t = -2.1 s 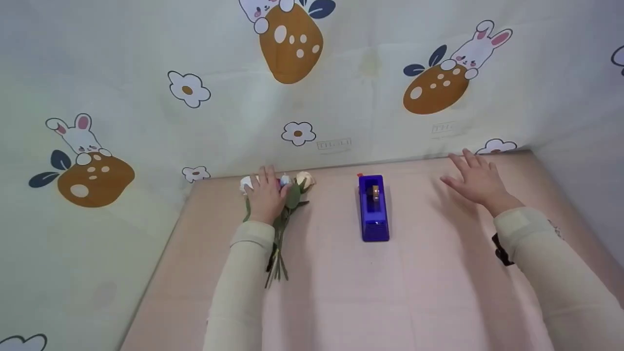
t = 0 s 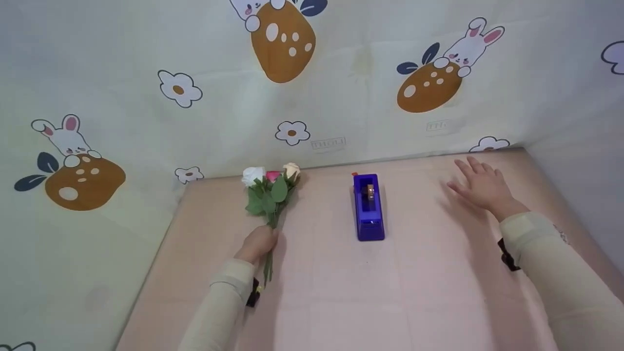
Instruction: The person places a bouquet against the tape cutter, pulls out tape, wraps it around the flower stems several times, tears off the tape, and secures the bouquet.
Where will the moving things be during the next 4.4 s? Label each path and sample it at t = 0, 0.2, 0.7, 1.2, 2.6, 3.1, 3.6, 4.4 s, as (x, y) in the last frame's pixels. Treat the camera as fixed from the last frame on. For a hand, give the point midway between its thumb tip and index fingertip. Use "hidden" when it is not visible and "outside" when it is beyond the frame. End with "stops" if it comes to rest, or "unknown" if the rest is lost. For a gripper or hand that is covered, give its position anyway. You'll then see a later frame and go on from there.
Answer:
bouquet of roses: (272, 207) (278, 200) (302, 177) (323, 169) (313, 180) (307, 213) (326, 251) (320, 254)
left hand: (272, 239) (279, 234) (309, 210) (341, 204) (346, 215) (355, 242) (336, 218) (339, 197)
right hand: (448, 174) (445, 175) (395, 174) (346, 227) (357, 232) (377, 241) (386, 255) (384, 249)

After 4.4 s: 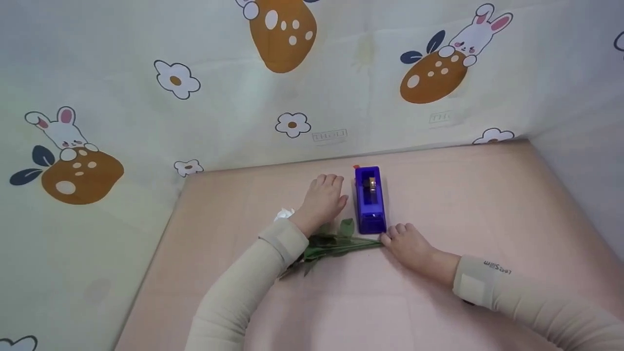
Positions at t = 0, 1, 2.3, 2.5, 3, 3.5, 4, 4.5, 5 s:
bouquet of roses: (322, 248) (333, 232) stops
strip of clear tape: hidden hidden hidden hidden hidden (373, 200) (375, 209) (375, 222) (376, 248)
left hand: (340, 190) (355, 197) (361, 204) (360, 202) stops
right hand: (386, 242) (388, 218) (375, 215) (375, 215) (377, 212) (375, 215) (378, 229) (381, 245) (379, 253)

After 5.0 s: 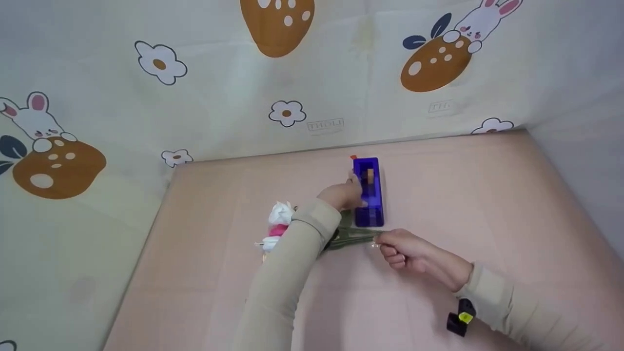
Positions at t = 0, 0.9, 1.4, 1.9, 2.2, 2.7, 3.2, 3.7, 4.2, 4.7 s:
bouquet of roses: (339, 236) (339, 236) (339, 236) (339, 236) (320, 235) (322, 233) (318, 232) (311, 218) (316, 207) (317, 202)
left hand: (357, 190) (356, 190) (350, 202) (351, 246) (349, 238) (357, 240) (354, 240) (350, 236) (357, 238) (359, 236)

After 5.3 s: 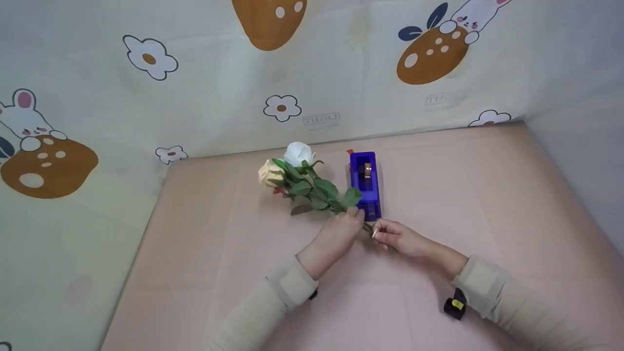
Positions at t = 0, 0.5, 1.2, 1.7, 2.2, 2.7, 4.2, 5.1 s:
bouquet of roses: (315, 190) (319, 185) (322, 181) (323, 181) (324, 183) (328, 181) (303, 213) (298, 214)
right hand: (371, 241) (369, 238) (369, 236) (371, 231) (364, 237) (367, 240) (356, 229) (347, 230)

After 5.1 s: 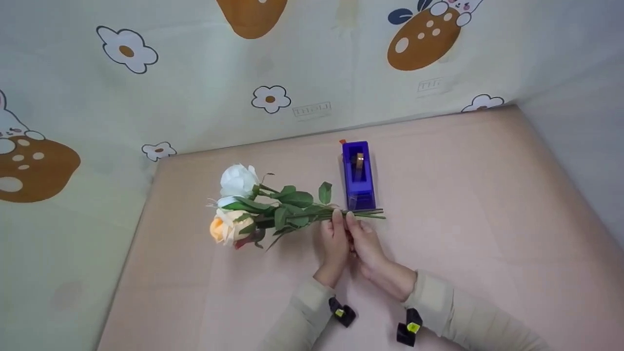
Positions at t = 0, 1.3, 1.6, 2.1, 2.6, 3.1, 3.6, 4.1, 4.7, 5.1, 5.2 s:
bouquet of roses: (289, 211) (292, 206) (288, 210) (291, 206) (291, 199) (299, 187) (297, 187) (291, 189) (285, 196) stops
right hand: (342, 222) (345, 208) (343, 210) (346, 218) (364, 217) (361, 227) (360, 225) (356, 224) (353, 223) (356, 212) (354, 211)

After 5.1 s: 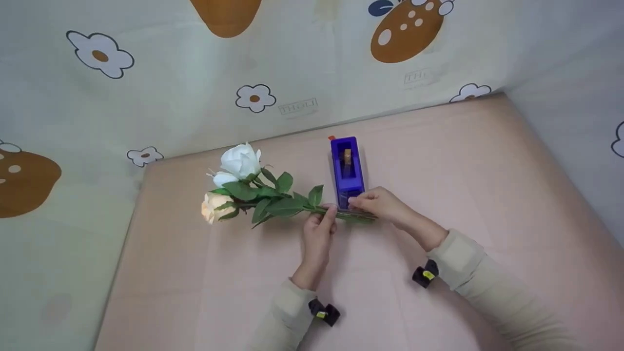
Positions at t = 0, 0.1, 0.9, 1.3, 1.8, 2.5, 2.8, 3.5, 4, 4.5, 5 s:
bouquet of roses: (276, 198) (276, 198) (280, 195) (279, 196) (284, 185) (286, 182) (289, 174) (285, 181) (287, 179) (290, 175) (287, 180)
left hand: (332, 210) (332, 210) (331, 207) (333, 210) (339, 208) (341, 206) (344, 193) (334, 201) (333, 206) (337, 196) (333, 201)
right hand: (346, 209) (344, 208) (342, 201) (345, 204) (346, 203) (344, 199) (346, 193) (345, 199) (342, 205) stops

